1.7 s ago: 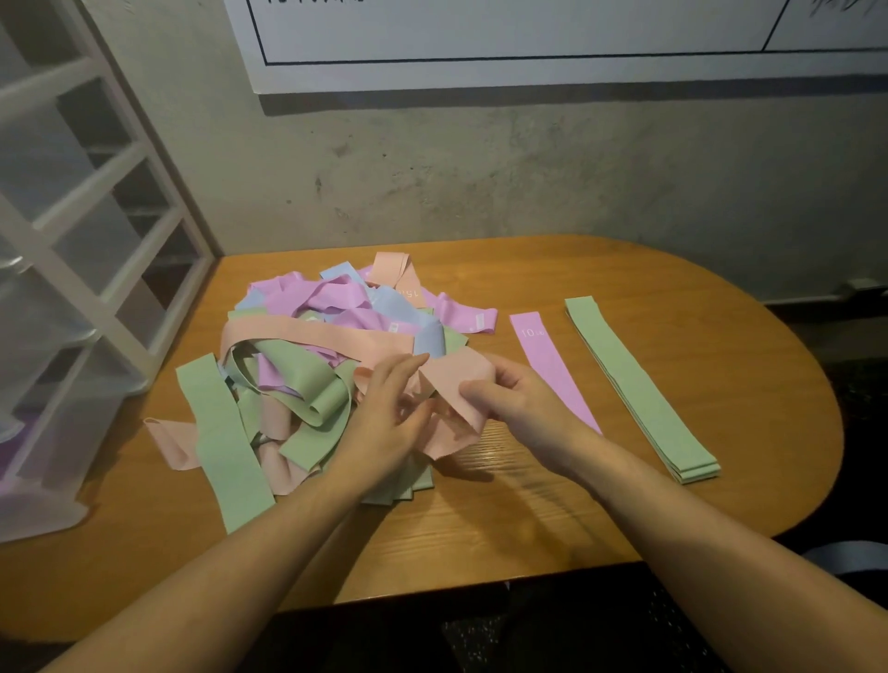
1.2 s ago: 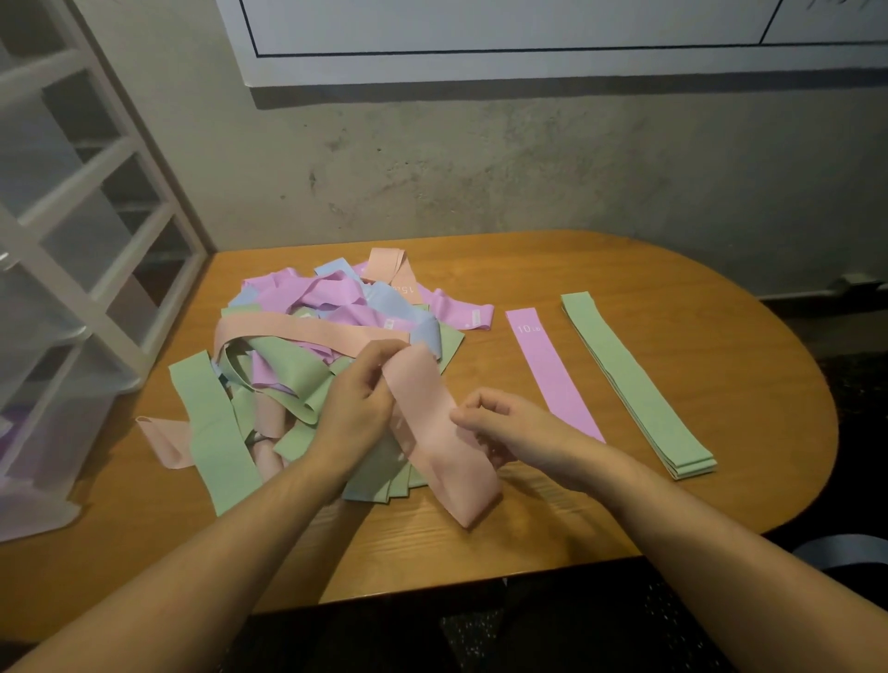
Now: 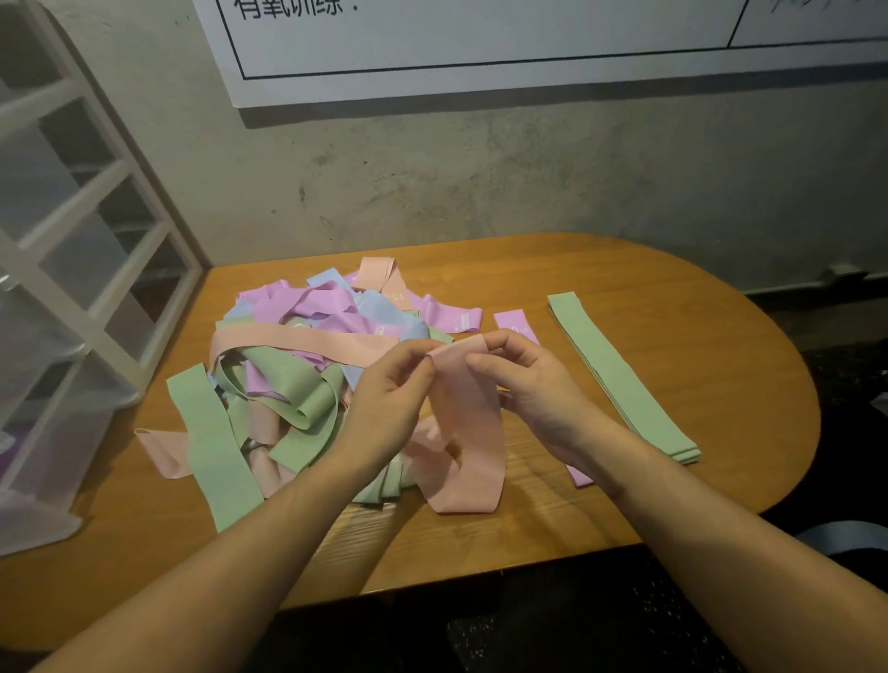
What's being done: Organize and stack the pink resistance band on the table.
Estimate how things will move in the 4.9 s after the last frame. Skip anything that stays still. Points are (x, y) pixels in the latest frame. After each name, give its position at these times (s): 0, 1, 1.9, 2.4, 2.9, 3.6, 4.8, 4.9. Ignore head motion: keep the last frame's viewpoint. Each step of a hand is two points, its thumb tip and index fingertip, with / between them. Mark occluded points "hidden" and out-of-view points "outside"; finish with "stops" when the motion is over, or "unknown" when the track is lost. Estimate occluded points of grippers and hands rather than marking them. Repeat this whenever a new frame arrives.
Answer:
pink resistance band: (469, 427) (515, 400) (592, 341) (641, 356) (653, 363) (663, 358) (672, 369) (672, 369)
pink resistance band: (300, 340) (300, 340) (300, 340) (300, 340) (300, 340) (300, 340) (300, 340) (260, 351)
left hand: (433, 357)/(454, 351) (530, 338)/(545, 326) (563, 280)/(566, 265) (607, 291)/(601, 277) (625, 295)/(624, 273) (626, 307)/(631, 288) (342, 367)/(340, 353) (340, 365)/(340, 364)
right hand: (465, 357)/(461, 355) (537, 324)/(538, 324) (623, 373)/(624, 380) (682, 384)/(671, 377) (695, 391)/(690, 373) (700, 393)/(696, 368) (406, 356)/(393, 347) (402, 351)/(391, 341)

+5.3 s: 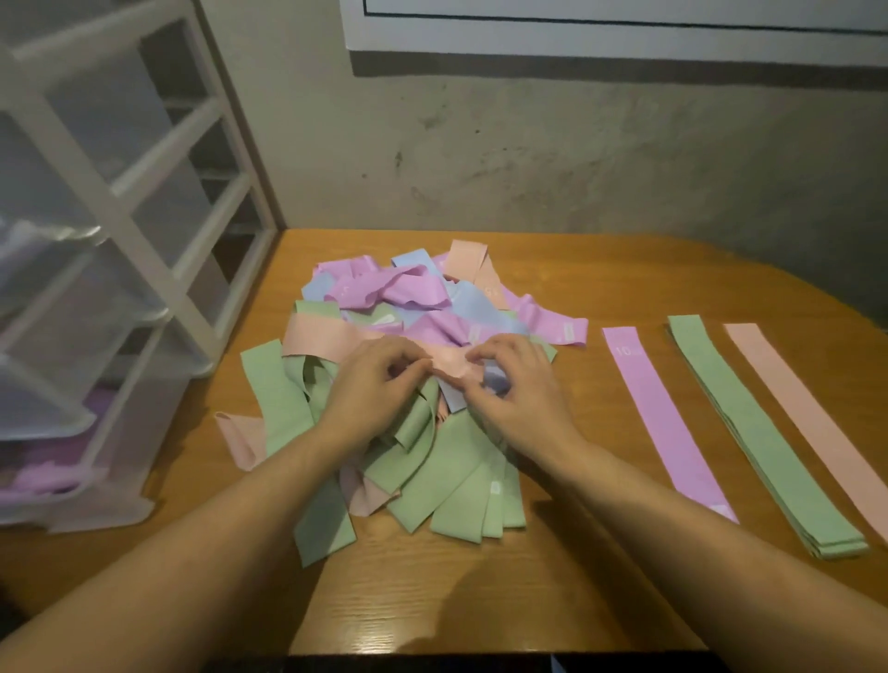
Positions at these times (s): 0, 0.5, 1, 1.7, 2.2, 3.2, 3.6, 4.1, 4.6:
pink resistance band: (347, 341) (364, 335) (507, 407) (525, 400) (561, 446) (608, 446) (616, 417) (673, 398) (782, 405)
left hand: (430, 358)/(428, 366) (504, 368)/(498, 370) (548, 398)/(550, 374) (527, 332)/(532, 361) (579, 402)/(591, 407) (633, 364)/(658, 351) (602, 294)/(631, 317) (647, 271)/(655, 291) (741, 318)/(734, 301)
right hand: (466, 378)/(466, 360) (494, 387)/(495, 363) (576, 381)/(576, 374) (643, 384)/(622, 389) (655, 376)/(646, 359) (701, 364)/(642, 373) (677, 422)/(674, 450) (753, 445)/(742, 455) (877, 475)/(869, 480)

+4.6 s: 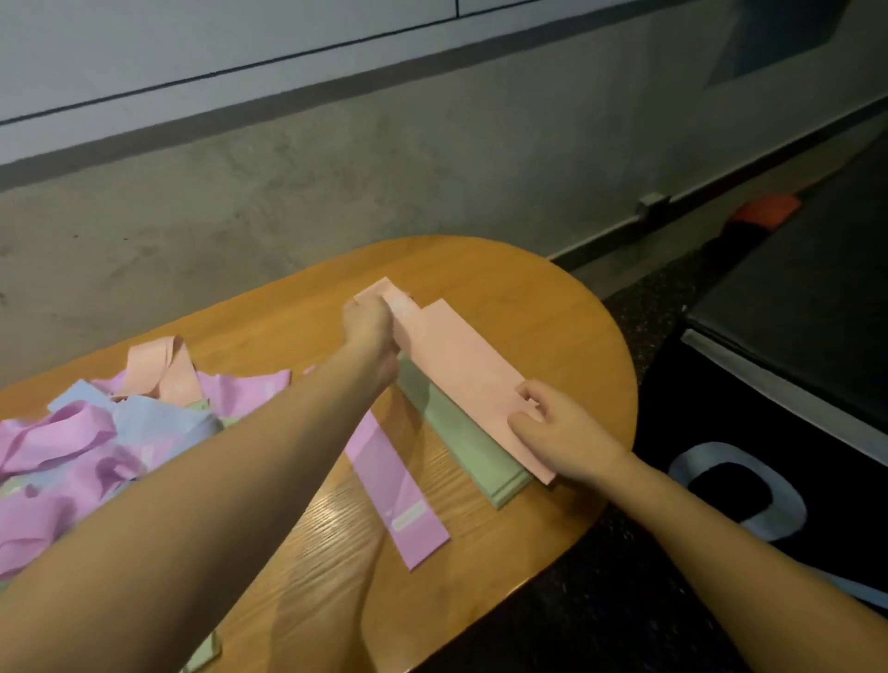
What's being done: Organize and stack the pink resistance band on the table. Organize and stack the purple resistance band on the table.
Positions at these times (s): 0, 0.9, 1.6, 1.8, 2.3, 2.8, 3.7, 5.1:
pink resistance band: (458, 372) (493, 371) stops
purple resistance band: (94, 479) (94, 479) (94, 479) (94, 479) (94, 479) (97, 484) (7, 485) (138, 577)
left hand: (387, 315)/(388, 299) (436, 287)/(430, 283) (380, 323)/(387, 314) (307, 368)/(316, 358) (89, 497)/(88, 469) (75, 530)/(90, 506) outside (66, 532)/(55, 437)
right hand: (506, 411)/(508, 415) (537, 404)/(538, 378) (496, 409)/(495, 381) (437, 424)/(432, 396) (241, 483)/(235, 461) (120, 482)/(110, 431) outside (68, 479)/(116, 498)

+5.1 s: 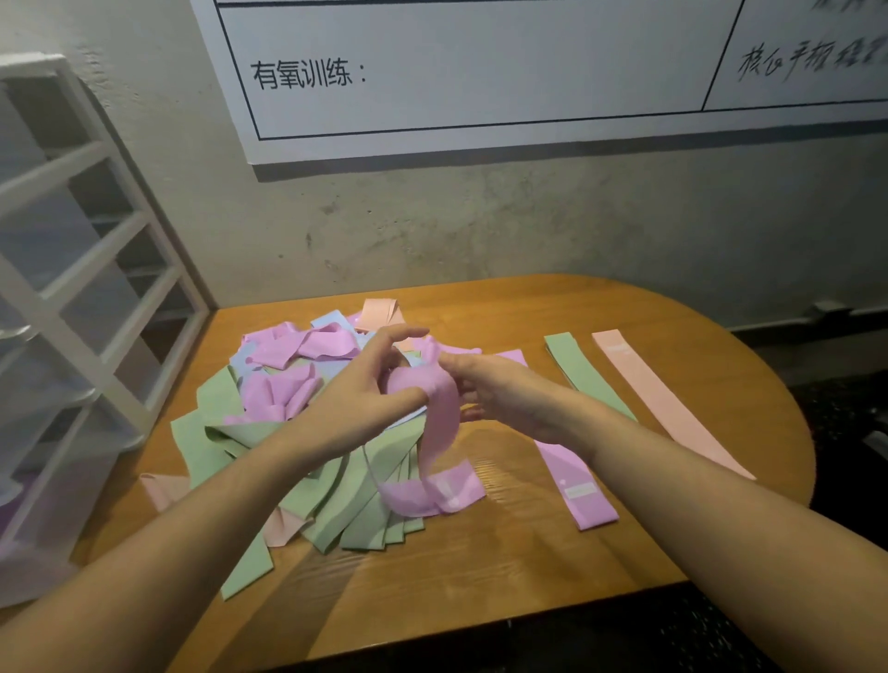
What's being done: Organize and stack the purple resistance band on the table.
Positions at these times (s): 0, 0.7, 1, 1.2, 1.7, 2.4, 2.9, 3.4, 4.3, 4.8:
purple resistance band: (437, 437) (455, 440) (461, 441) (479, 438) (522, 423) (529, 373) (570, 389) (575, 397) (578, 424) (587, 431)
left hand: (427, 386)/(431, 327) (419, 401)/(425, 397) (433, 387)/(440, 390) (442, 380)/(461, 379) (475, 360)/(511, 344) (471, 311)/(495, 304) (486, 332)/(500, 321) (509, 337)/(501, 329) (501, 364)/(502, 350) (502, 398)/(511, 395)
right hand: (428, 356)/(417, 385) (449, 386)/(456, 390) (448, 384)/(456, 383) (461, 372)/(473, 367) (489, 350)/(506, 347) (508, 390)/(498, 399) (569, 434)/(563, 438) (572, 444)/(579, 457) (580, 460)/(576, 427) (580, 484)/(583, 444)

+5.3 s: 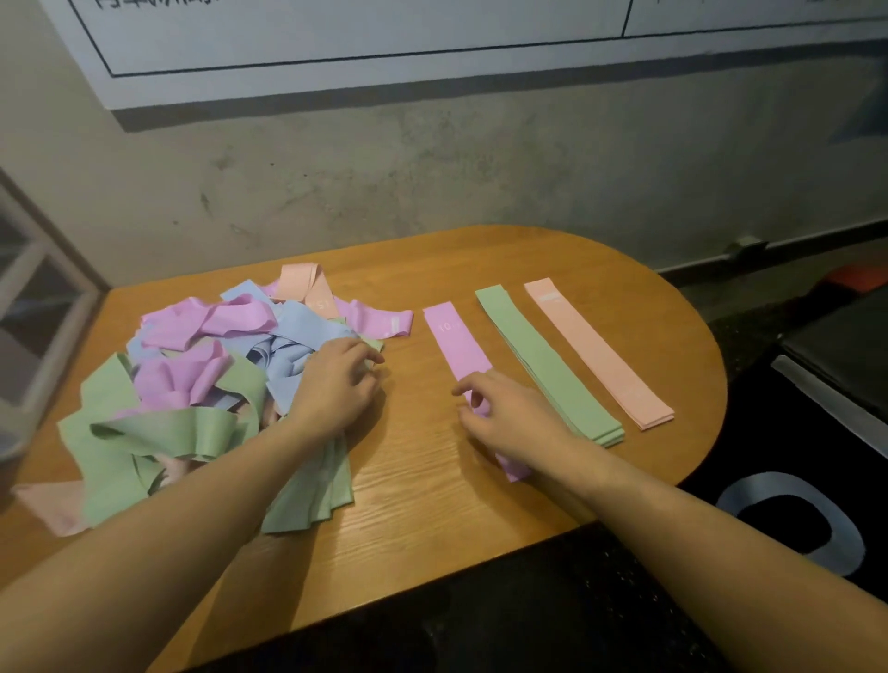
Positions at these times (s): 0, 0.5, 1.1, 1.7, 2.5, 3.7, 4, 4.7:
purple resistance band: (373, 319) (373, 319) (360, 318) (351, 316) (372, 424) (344, 454) (332, 477) (395, 428)
left hand: (373, 373)/(379, 366) (358, 379)/(358, 353) (356, 380)/(354, 361) (352, 379)/(342, 343) (360, 366)/(366, 379) (261, 394)/(299, 346) (314, 406)/(334, 332) (324, 405)/(325, 403)
right hand: (458, 406)/(451, 389) (396, 362)/(382, 350) (376, 332)/(381, 319) (363, 313)/(357, 314) (355, 313)/(348, 316) (378, 417)/(382, 432) (321, 379)/(329, 381) (385, 383)/(394, 363)

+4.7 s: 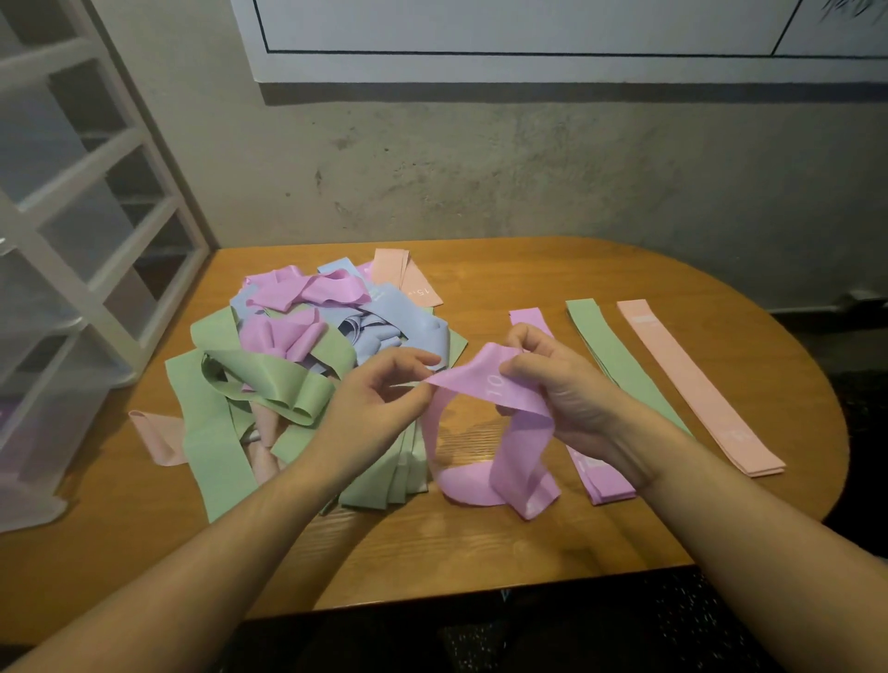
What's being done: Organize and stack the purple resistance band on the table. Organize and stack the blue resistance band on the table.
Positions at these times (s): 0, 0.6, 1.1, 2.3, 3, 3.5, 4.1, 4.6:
purple resistance band: (506, 423) (474, 446) (504, 427) (535, 370) (559, 401) (565, 403) (560, 380) (560, 380)
left hand: (436, 386)/(431, 385) (446, 374)/(455, 372) (474, 361)/(489, 347) (491, 304)/(493, 285) (525, 319)/(523, 309) (522, 325)/(519, 307) (502, 356)/(511, 344) (409, 365)/(417, 356)
right hand: (498, 375)/(508, 358) (473, 368)/(472, 371) (491, 339)/(492, 339) (556, 398)/(553, 399) (590, 425)/(589, 392) (596, 437)/(595, 400) (587, 447)/(596, 421) (507, 404)/(500, 388)

